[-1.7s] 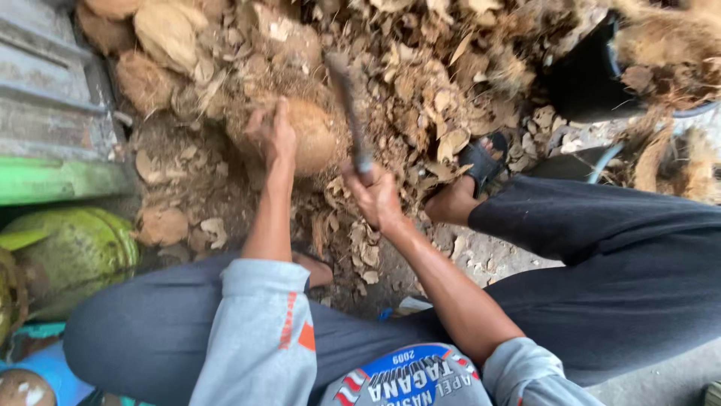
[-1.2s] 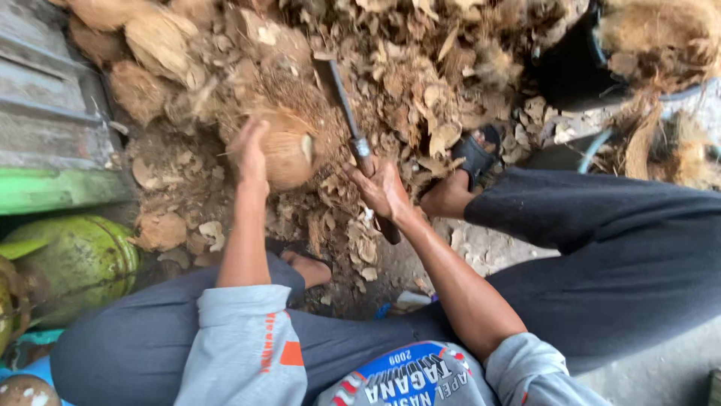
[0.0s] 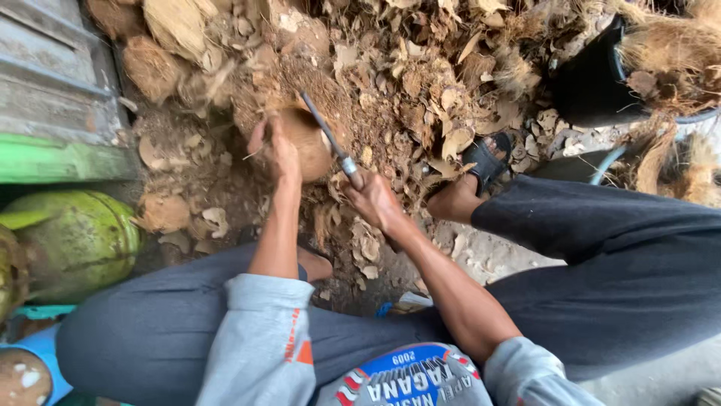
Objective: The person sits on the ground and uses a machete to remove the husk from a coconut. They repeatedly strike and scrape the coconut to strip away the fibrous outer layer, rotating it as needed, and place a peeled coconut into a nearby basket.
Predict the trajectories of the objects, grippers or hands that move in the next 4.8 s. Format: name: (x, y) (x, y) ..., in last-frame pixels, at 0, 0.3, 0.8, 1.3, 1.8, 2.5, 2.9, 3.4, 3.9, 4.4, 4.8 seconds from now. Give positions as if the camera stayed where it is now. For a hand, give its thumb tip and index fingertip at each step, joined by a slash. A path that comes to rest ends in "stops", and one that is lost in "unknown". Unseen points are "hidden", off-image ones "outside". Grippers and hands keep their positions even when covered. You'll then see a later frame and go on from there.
brown coconut: (299, 144) (300, 145) (311, 135) (317, 142) (293, 140) (294, 150) (302, 146) (304, 146) (301, 148) (297, 143) (294, 144)
machete with wooden handle: (346, 161) (349, 158) (379, 122) (380, 143) (356, 162) (375, 134) (354, 154) (368, 157) (360, 165) (349, 161) (360, 151)
left hand: (275, 118)/(273, 118) (277, 125)/(280, 112) (291, 118)/(293, 107) (306, 113)/(298, 113) (264, 113)/(267, 113) (264, 114)/(268, 124) (263, 113)/(271, 123) (267, 118)/(271, 125) (269, 125)/(273, 129) (276, 129)/(269, 123) (265, 114)/(267, 120)
right hand: (346, 190)/(351, 199) (352, 192)/(353, 199) (364, 166)/(375, 180) (365, 174)/(374, 186) (355, 187)/(362, 186) (354, 168)/(373, 187) (340, 186)/(358, 199) (354, 183)/(360, 196) (357, 190)/(360, 195) (345, 191)/(346, 175) (343, 177)/(355, 190)

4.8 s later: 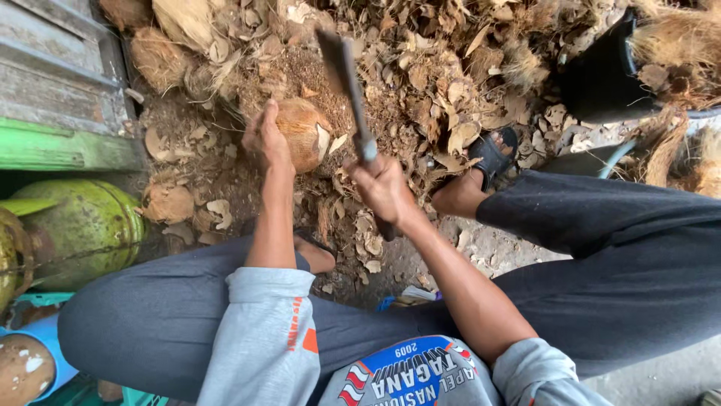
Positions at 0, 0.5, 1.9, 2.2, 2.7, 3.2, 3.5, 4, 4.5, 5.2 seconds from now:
machete with wooden handle: (366, 141) (347, 153) (349, 153) (349, 147) (366, 132) (377, 149) (375, 133) (358, 153) (356, 148) (371, 132)
left hand: (271, 104)/(272, 110) (274, 98)/(279, 104) (274, 114)/(263, 113) (284, 117)/(257, 126) (274, 111)/(272, 119) (275, 114)/(274, 122) (273, 111)/(270, 116) (275, 114)/(278, 125) (282, 120)/(271, 114) (268, 101)/(266, 110)
right hand: (348, 167)/(360, 181) (347, 174)/(349, 177) (353, 187)/(352, 175) (349, 177)/(359, 175) (357, 170)/(368, 172) (354, 170)/(365, 187) (354, 171)/(356, 181) (354, 182)/(350, 173) (345, 181)/(356, 189) (350, 165)/(359, 179)

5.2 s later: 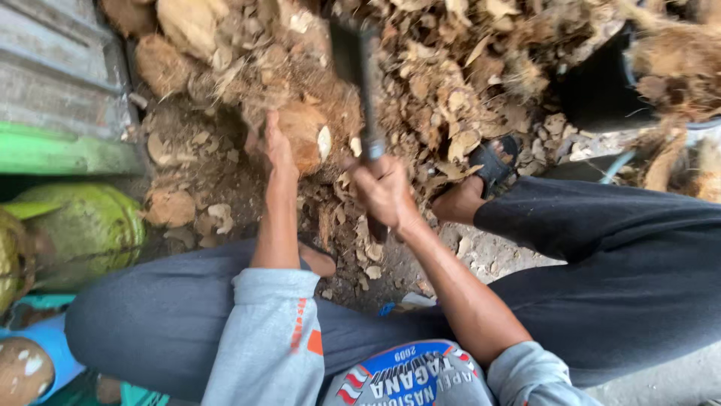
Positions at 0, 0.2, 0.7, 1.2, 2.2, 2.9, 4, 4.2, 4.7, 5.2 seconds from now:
machete with wooden handle: (372, 138) (344, 161) (360, 150) (362, 150) (355, 151) (359, 150) (380, 138) (352, 158) (354, 168) (373, 143)
left hand: (270, 108)/(268, 117) (268, 107)/(271, 95) (283, 105)/(282, 112) (270, 106)/(276, 115) (276, 121)/(270, 132) (293, 127)/(278, 123) (279, 115)/(282, 122) (280, 112)/(284, 121) (277, 123)/(267, 126) (274, 111)/(270, 116)
right hand: (351, 170)/(361, 184) (349, 168)/(349, 168) (353, 174)/(354, 178) (352, 181)/(364, 192) (346, 177)/(358, 187) (353, 183)/(362, 190) (353, 173)/(360, 189) (351, 187)/(349, 189) (352, 187)/(359, 174) (352, 166)/(361, 182)

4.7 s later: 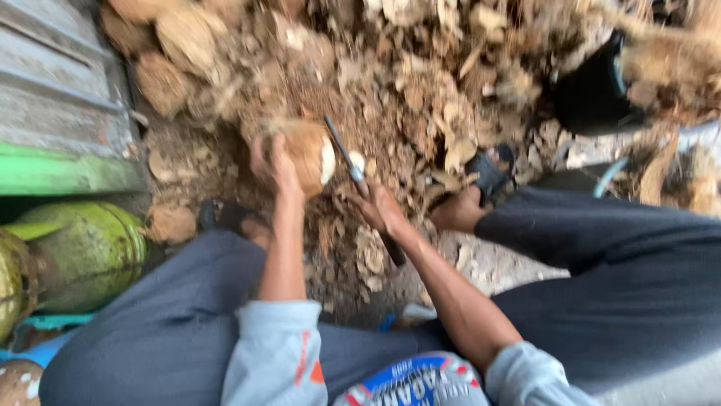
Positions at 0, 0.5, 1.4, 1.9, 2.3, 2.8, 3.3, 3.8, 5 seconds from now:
brown coconut: (301, 157) (296, 151) (299, 144) (295, 154) (293, 142) (293, 148) (286, 150) (294, 157) (302, 143)
machete with wooden handle: (355, 171) (374, 148) (358, 163) (357, 161) (352, 159) (348, 166) (350, 167) (351, 175) (361, 153)
left hand: (278, 127)/(268, 130) (275, 116)/(271, 120) (276, 116)/(281, 127) (289, 130)/(264, 126) (273, 126)/(263, 120) (276, 122)/(264, 124) (265, 135)/(266, 131) (269, 132)/(264, 132) (277, 117)/(281, 108)
right hand: (353, 190)/(360, 177) (354, 171)/(363, 186) (349, 184)/(351, 192) (348, 182)/(355, 185) (343, 186)/(358, 194) (343, 188)/(345, 189) (352, 184)/(353, 190) (350, 176)/(349, 180) (352, 172)/(358, 184)

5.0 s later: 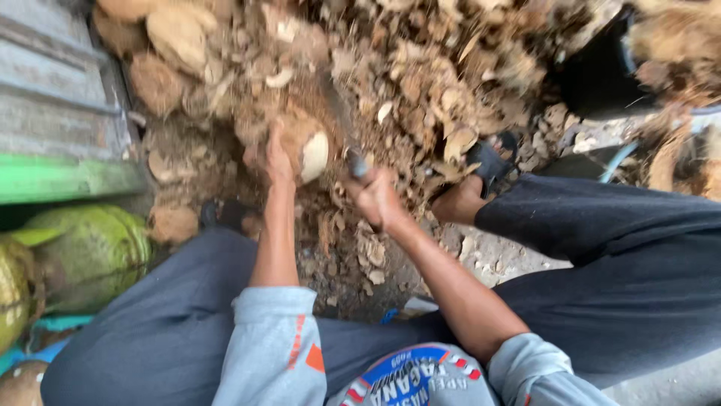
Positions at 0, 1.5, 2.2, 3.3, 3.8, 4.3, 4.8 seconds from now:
machete with wooden handle: (355, 157) (378, 132) (347, 159) (348, 149) (348, 162) (355, 154) (344, 170)
left hand: (272, 124)/(276, 114) (273, 121)/(265, 123) (274, 128)/(266, 125) (265, 129)/(247, 140) (270, 124)/(263, 146) (277, 132)/(263, 146) (267, 129)/(265, 136)
right hand: (346, 175)/(353, 187) (347, 176)/(353, 184) (359, 178)/(353, 177) (348, 188)/(353, 191) (346, 188)/(348, 195) (349, 177)/(360, 183) (340, 192)/(347, 180)

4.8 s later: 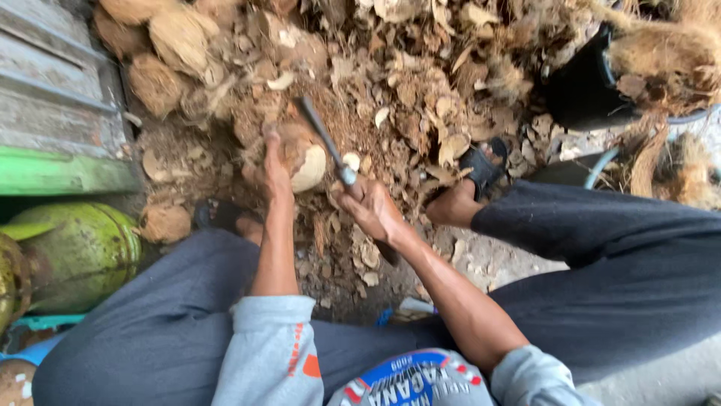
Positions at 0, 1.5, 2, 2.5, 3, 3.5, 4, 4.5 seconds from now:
machete with wooden handle: (346, 171) (375, 150) (352, 172) (359, 177) (359, 177) (367, 155) (373, 151) (380, 162)
left hand: (268, 127)/(264, 134) (279, 121)/(273, 124) (280, 117)/(272, 133) (293, 123)/(284, 131) (282, 123)/(274, 134) (287, 126)/(266, 123) (287, 128)/(278, 123) (294, 121)/(281, 118)
right hand: (341, 193)/(349, 181) (354, 178)/(363, 191) (357, 177)/(358, 182) (356, 198)/(360, 198) (356, 195)/(364, 190) (352, 181)/(353, 187) (358, 180)/(367, 191) (356, 181)/(365, 190)

